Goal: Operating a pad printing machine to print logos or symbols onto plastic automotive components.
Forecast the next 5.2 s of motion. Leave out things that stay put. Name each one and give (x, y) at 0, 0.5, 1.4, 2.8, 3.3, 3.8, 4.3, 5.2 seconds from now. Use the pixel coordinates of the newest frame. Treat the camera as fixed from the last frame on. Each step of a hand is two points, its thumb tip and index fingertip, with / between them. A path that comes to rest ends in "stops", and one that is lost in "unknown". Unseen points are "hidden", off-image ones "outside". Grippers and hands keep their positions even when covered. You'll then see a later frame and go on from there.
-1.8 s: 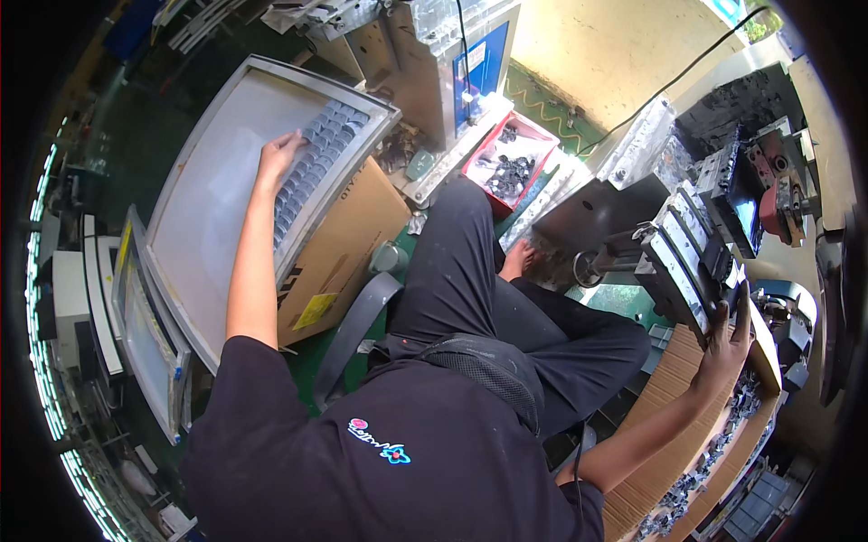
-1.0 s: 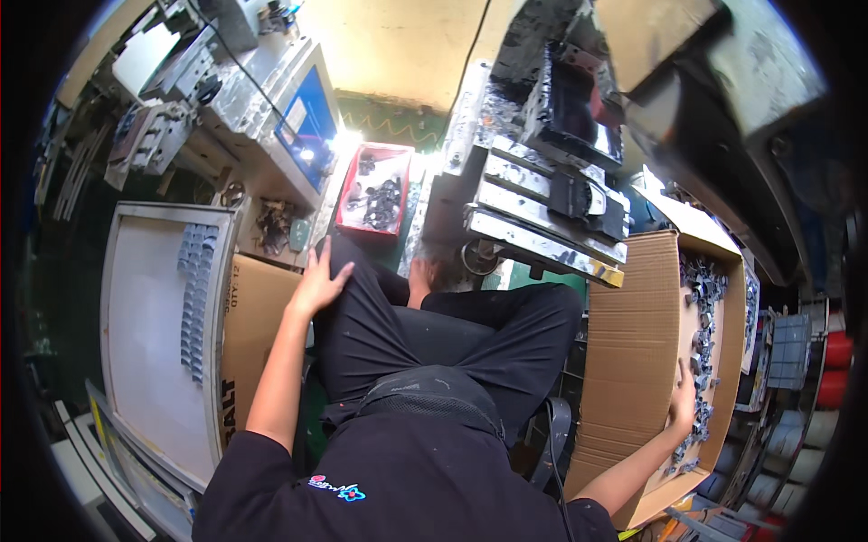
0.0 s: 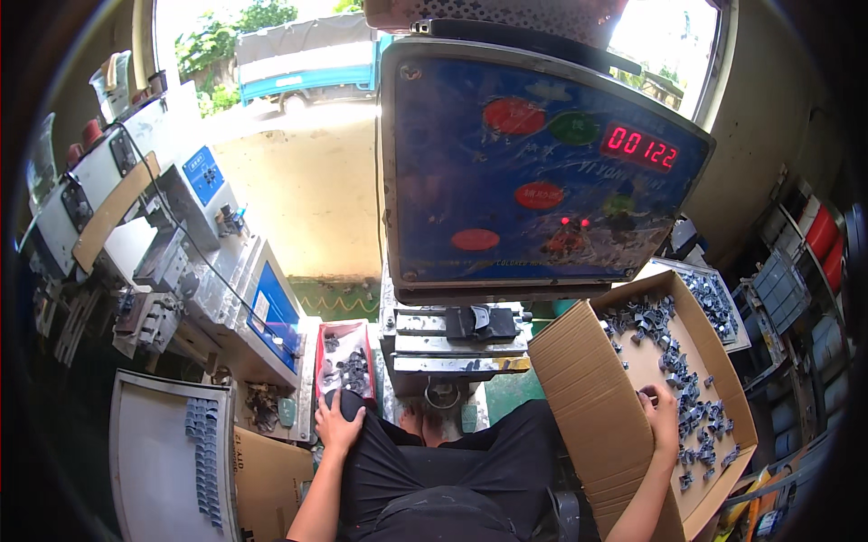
gray plastic button cap: (480, 318) (480, 318) (480, 318) (480, 318) (477, 304) (455, 291) (466, 377) outside
gray plastic button cap: (647, 398) (649, 394) (651, 386) (644, 367) (544, 306) (480, 297) (488, 300) (477, 305)
left hand: (363, 413)/(336, 389) (358, 410)/(331, 388) (355, 408)/(330, 382) (478, 299)/(467, 274) (485, 313)/(467, 286) (462, 288)/(442, 272) (471, 386)/(466, 354) outside/(393, 532)
right hand: (642, 397)/(643, 394) (642, 393)/(645, 390) (645, 388)/(648, 380) (652, 364)/(654, 352) (551, 315)/(553, 297) (491, 304)/(489, 286) (480, 328)/(493, 294) (492, 354)/(499, 330)

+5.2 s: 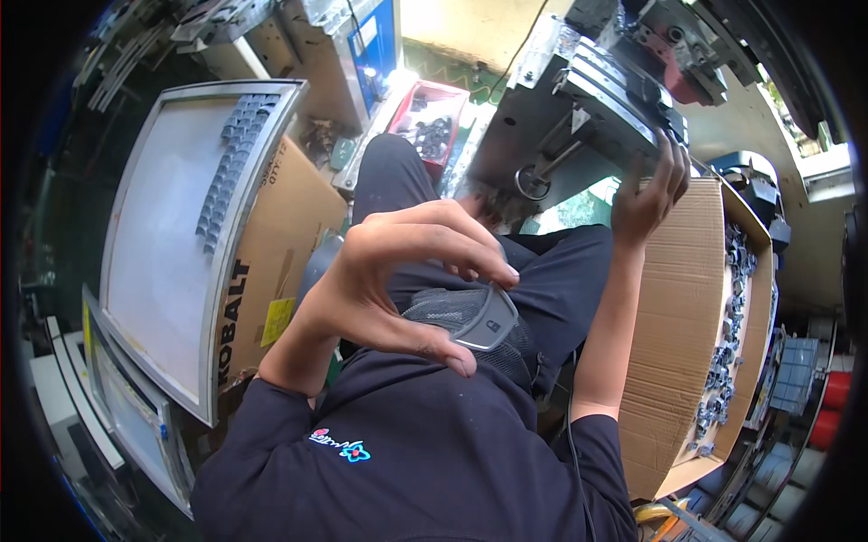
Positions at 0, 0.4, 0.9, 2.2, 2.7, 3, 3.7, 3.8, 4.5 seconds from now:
gray plastic button cap: (487, 322) (486, 335) (398, 184) (219, 152) (217, 158) (227, 150) hidden hidden hidden
left hand: (459, 390)/(492, 277) (458, 403)/(493, 294) (392, 218)/(390, 146) (221, 144)/(220, 152) (212, 148)/(218, 152) (215, 144)/(220, 146) (559, 30)/(571, 23) (575, 34)/(587, 30) (634, 74)/(633, 73)

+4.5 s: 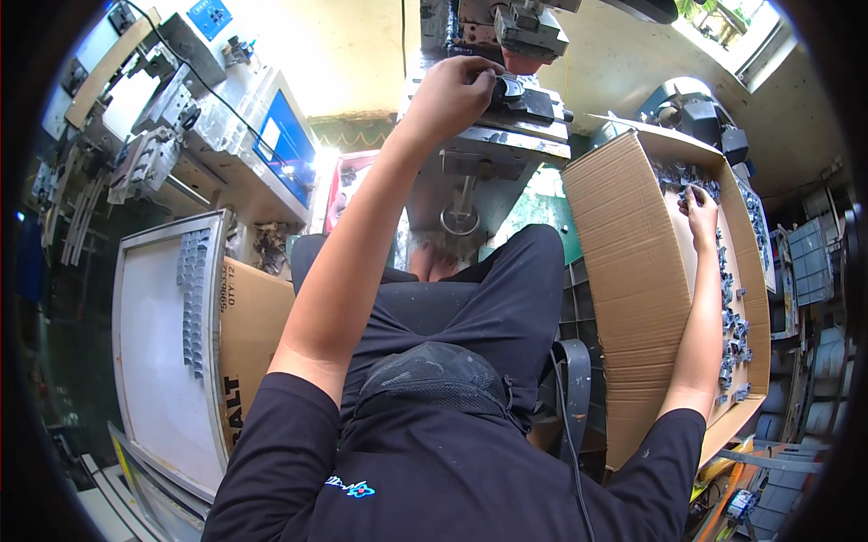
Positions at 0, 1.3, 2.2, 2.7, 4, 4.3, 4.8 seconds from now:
gray plastic button cap: (507, 88) (488, 54) (400, 271) (321, 329) (347, 339) (357, 349) (378, 367)
gray plastic button cap: (692, 194) (509, 84) stops
left hand: (489, 75)/(493, 72) (499, 54)/(486, 54) (401, 296)/(411, 229) (304, 361)/(325, 278) (335, 355)/(362, 313) (344, 364)/(364, 321) (363, 411)/(377, 355)
right hand: (686, 188)/(685, 185) (525, 96)/(519, 82) (509, 117)/(522, 91) (515, 172)/(537, 127) (503, 179)/(528, 139) (506, 187)/(507, 135) (508, 182)/(516, 131)

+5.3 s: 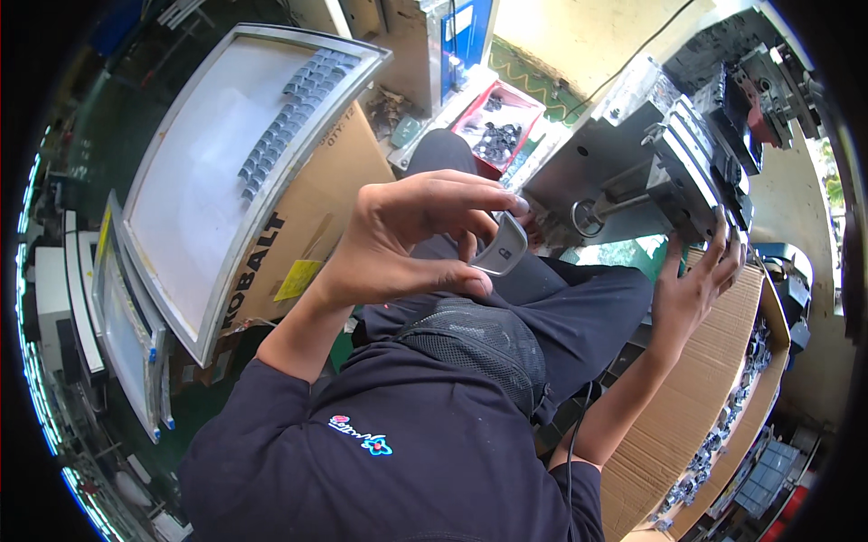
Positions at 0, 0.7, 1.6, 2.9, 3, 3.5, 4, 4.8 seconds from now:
gray plastic button cap: (500, 248) (272, 86) (281, 96) hidden hidden hidden hidden hidden
gray plastic button cap: (732, 172) (732, 172) (732, 172) (732, 172) (732, 172) (732, 179) (734, 139) (738, 136)
gray plastic button cap: hidden hidden hidden (748, 321) (755, 326) (772, 304) (738, 182) (717, 167)
left hand: (481, 312)/(505, 202) (275, 86)/(265, 83) (284, 91)/(281, 97) (717, 109)/(719, 109) (716, 135)/(718, 132) (727, 187)/(726, 158) (737, 149)/(717, 131) (734, 149)/(718, 128)
right hand: (680, 237)/(721, 211) (682, 239)/(721, 210) (688, 250)/(728, 219) (752, 319)/(755, 318) (758, 323)/(762, 318) (774, 315)/(780, 306) (752, 214)/(757, 193) (723, 186)/(734, 183)

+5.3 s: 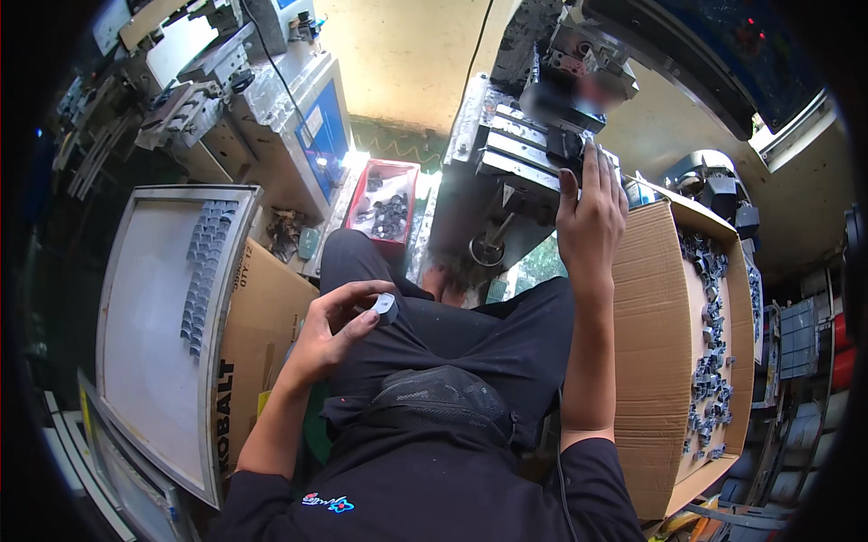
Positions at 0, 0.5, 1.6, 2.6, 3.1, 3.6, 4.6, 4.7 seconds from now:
gray plastic button cap: (385, 308) (405, 339) (412, 330) (185, 267) (187, 264) (193, 265) hidden hidden
left hand: (382, 318)/(391, 289) (394, 353)/(408, 313) (398, 359)/(394, 288) (189, 272)/(181, 265) (187, 260)/(187, 261) (183, 269)/(181, 262) (501, 78)/(513, 85) (517, 66)/(531, 73)
right hand: (565, 173)/(595, 147) (554, 214)/(588, 183) (559, 214)/(589, 189) (561, 214)/(591, 188) (562, 214)/(591, 189) (687, 192)/(684, 174) (685, 263)/(694, 264) (692, 258)/(697, 262)

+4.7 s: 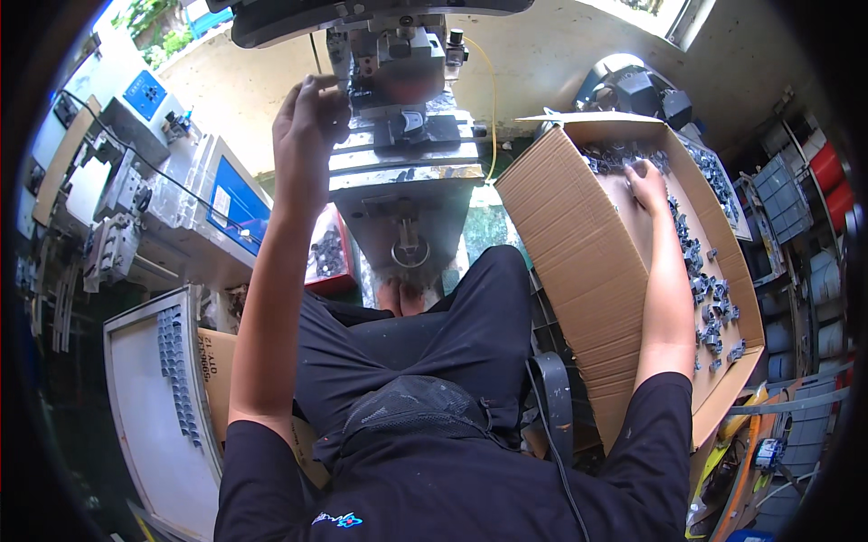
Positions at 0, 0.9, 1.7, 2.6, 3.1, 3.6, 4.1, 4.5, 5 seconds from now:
gray plastic button cap: (412, 123) (412, 123) (377, 94) (339, 104) (275, 330) (276, 355) (323, 392) (341, 411) (347, 416)
gray plastic button cap: hidden (649, 156) (448, 112) (422, 115) (411, 118) stops
left hand: (312, 86)/(335, 82) (383, 121)/(396, 111) (396, 96)/(392, 92) (356, 115)/(349, 100) (253, 346)/(290, 294) (254, 381)/(299, 313) (322, 437)/(339, 351) (329, 459)/(360, 370) (332, 460)/(364, 377)
right hand: (626, 168)/(634, 169) (650, 153)/(652, 149) (472, 127)/(465, 113) (427, 133)/(436, 120) (446, 185)/(437, 136) (620, 149)/(622, 141) (609, 170)/(610, 158) (613, 172)/(614, 162) (616, 173)/(616, 169)

